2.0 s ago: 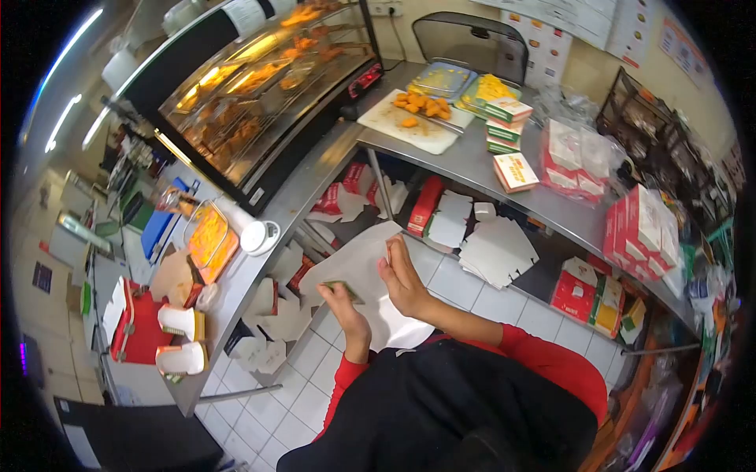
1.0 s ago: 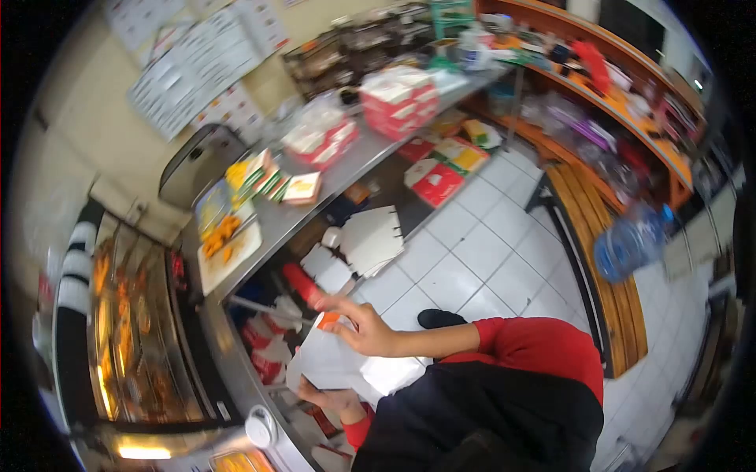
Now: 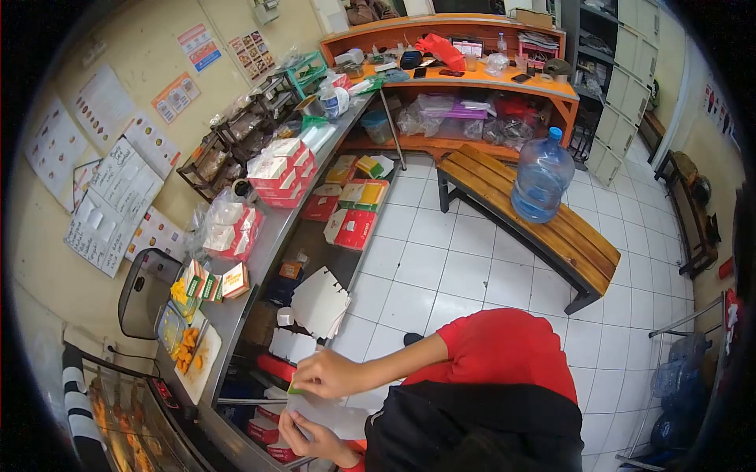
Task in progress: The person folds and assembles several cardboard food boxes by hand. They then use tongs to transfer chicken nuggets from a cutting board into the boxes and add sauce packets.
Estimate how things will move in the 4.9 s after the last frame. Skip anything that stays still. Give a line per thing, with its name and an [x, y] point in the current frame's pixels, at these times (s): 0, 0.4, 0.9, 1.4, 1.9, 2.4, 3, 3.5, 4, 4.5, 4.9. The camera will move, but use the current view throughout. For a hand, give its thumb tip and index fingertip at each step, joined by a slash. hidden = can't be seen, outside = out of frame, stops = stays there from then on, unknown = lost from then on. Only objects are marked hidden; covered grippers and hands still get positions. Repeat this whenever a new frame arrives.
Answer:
white, orange and green cardboard food box: [325, 404] [325, 386] [316, 370] [293, 377] [304, 436] outside [367, 463] outside [408, 455] outside outside
left hand: [291, 412]/[289, 410] [291, 406]/[293, 405] [285, 385]/[286, 384] [275, 412]/[269, 405] [313, 460]/[296, 467] outside outside [366, 468]/outside [385, 453]/[383, 459] [373, 463]/[373, 471] outside
right hand: [301, 386]/[299, 384] [304, 400]/[298, 398] [288, 379]/[286, 375] [274, 400]/[268, 396] [301, 457]/[295, 461] outside [329, 469]/outside outside [370, 450]/[368, 458] [359, 461]/[352, 467] outside

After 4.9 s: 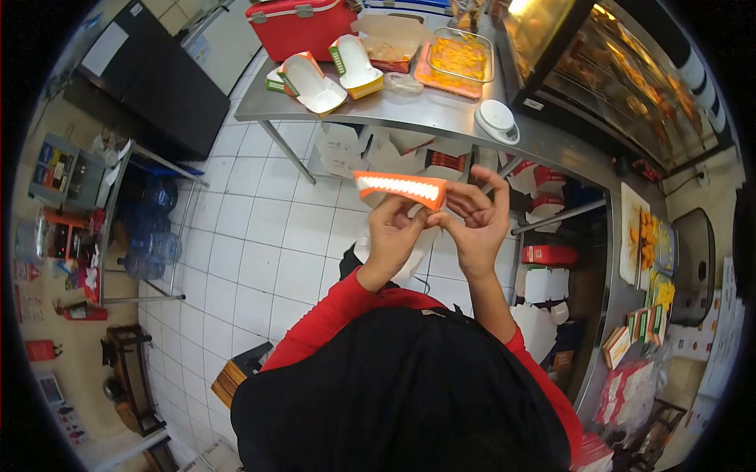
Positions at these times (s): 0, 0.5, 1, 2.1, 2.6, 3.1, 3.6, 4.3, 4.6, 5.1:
white, orange and green cardboard food box: [399, 201] [374, 81] [403, 38] stops
white, yellow, orange and green cardboard food box: outside outside outside [378, 90] [487, 204] [457, 187] [471, 146] [476, 206] [465, 178] [423, 146]
left hand: [428, 210]/[425, 193] [327, 41]/[340, 30] outside [395, 88]/[400, 71] [465, 185]/[468, 177] [428, 166]/[434, 162] [451, 117]/[456, 94] [470, 168]/[461, 160] [470, 177]/[469, 171] [433, 161]/[433, 151]
right hand: [433, 214]/[465, 169] [382, 39]/[395, 31] [405, 11]/[423, 6] [439, 95]/[441, 89] [467, 200]/[471, 194] [439, 174]/[450, 164] [451, 130]/[451, 125] [520, 205]/[525, 200] [496, 200]/[500, 193] [452, 156]/[455, 149]

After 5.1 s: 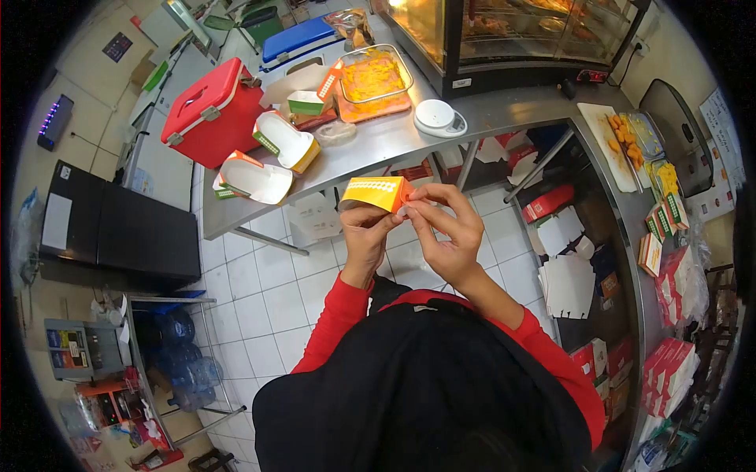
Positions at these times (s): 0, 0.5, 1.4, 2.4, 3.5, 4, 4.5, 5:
white, yellow, orange and green cardboard food box: [384, 203] [343, 187] [385, 257] [377, 191] [429, 244] [405, 227] [331, 160] [269, 138]
left hand: [400, 219]/[396, 209] [367, 206]/[362, 195] [402, 271]/[392, 260] [399, 194]/[392, 182] [443, 258]/[434, 251] [423, 239]/[413, 229] [339, 169]/[341, 162] [274, 148]/[280, 147]
right hand: [415, 209]/[414, 202] [381, 199]/[378, 191] [420, 270]/[426, 267] [408, 182]/[408, 178] [462, 249]/[472, 243] [440, 233]/[445, 226] [356, 164]/[364, 154] [283, 153]/[275, 123]

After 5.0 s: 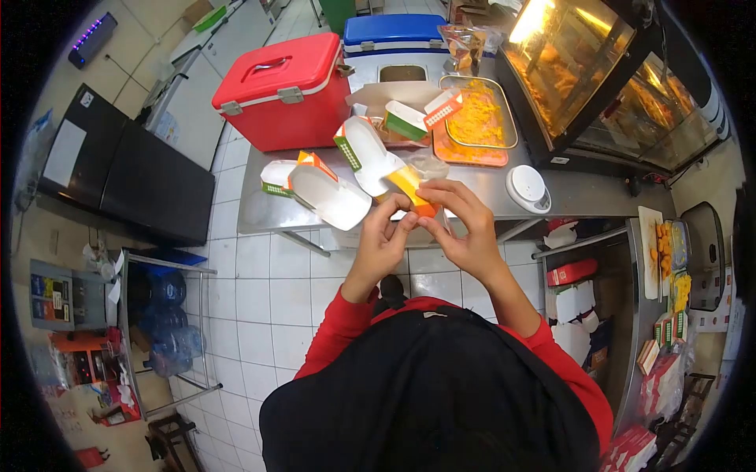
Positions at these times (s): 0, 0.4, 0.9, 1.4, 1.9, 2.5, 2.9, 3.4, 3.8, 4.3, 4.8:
white, yellow, orange and green cardboard food box: [411, 195] [408, 181] [465, 247] [493, 288] [502, 316] [469, 275] [450, 208] [439, 164] [488, 211] [551, 311] [542, 340]
left hand: [415, 212]/[417, 210] [408, 184]/[409, 171] [461, 240]/[463, 234] [493, 282]/[495, 277] [502, 301]/[503, 298] [490, 286]/[486, 283] [428, 201]/[428, 198] [429, 178]/[432, 176] [498, 234]/[496, 227] [556, 327]/[558, 314] [551, 349]/[552, 339]
right hand: [425, 222]/[433, 185] [429, 183]/[433, 165] [483, 239]/[488, 233] [512, 285]/[519, 279] [513, 300]/[519, 296] [505, 285]/[512, 280] [448, 263]/[466, 231] [455, 200]/[466, 183] [520, 230]/[527, 223] [573, 325]/[582, 318] [566, 349]/[570, 343]

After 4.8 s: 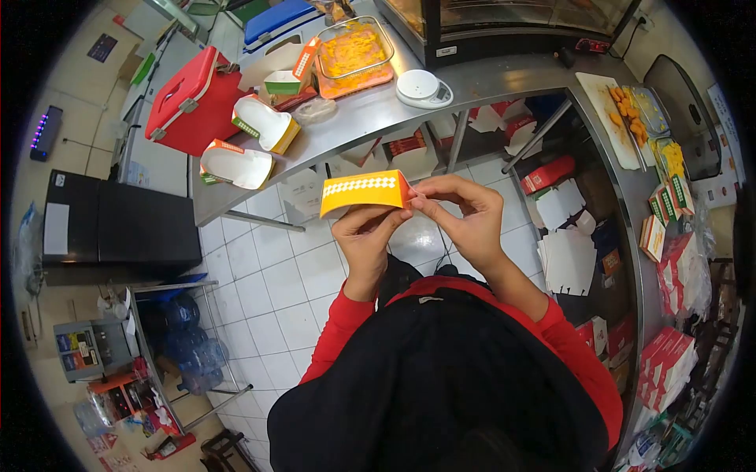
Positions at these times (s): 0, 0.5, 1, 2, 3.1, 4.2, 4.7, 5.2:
white, yellow, orange and green cardboard food box: [372, 198] [306, 163] [247, 130] [360, 115] [440, 193] [294, 129] [298, 106] [446, 152]
left hand: [407, 212]/[398, 198] [334, 167]/[322, 151] [262, 134]/[254, 125] [308, 108]/[314, 115] [396, 191]/[394, 174] [249, 152]/[279, 135] [263, 154]/[260, 121] [390, 155]/[388, 138]
right hand: [418, 204]/[420, 194] [348, 156]/[346, 149] [264, 141]/[258, 125] [338, 156]/[340, 131] [404, 191]/[405, 184] [271, 165]/[264, 159] [307, 141]/[285, 121] [424, 152]/[439, 129]

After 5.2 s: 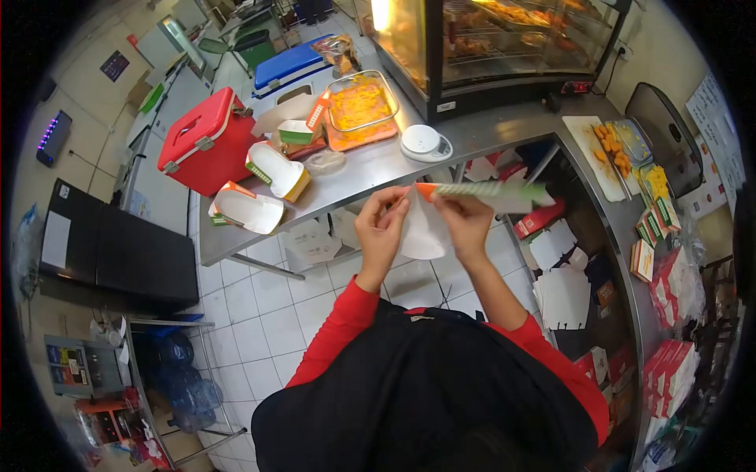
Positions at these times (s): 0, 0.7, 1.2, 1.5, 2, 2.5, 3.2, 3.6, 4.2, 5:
white, yellow, orange and green cardboard food box: [455, 203] [488, 224] [429, 189] [405, 183] [424, 206] [516, 269] [491, 233] [437, 181] [356, 163] [393, 245]
left hand: [408, 206]/[406, 191] [444, 221]/[444, 218] [388, 188]/[384, 179] [377, 195]/[377, 177] [417, 186]/[435, 172] [502, 231]/[502, 223] [464, 214]/[467, 206] [394, 175]/[401, 170] [322, 169]/[321, 162] [351, 204]/[355, 192]
right hand: [436, 204]/[448, 183] [450, 230]/[454, 213] [405, 200]/[401, 188] [378, 199]/[375, 189] [451, 199]/[447, 186] [514, 239]/[519, 232] [473, 221]/[475, 213] [410, 186]/[413, 178] [343, 171]/[342, 161] [422, 206]/[423, 199]

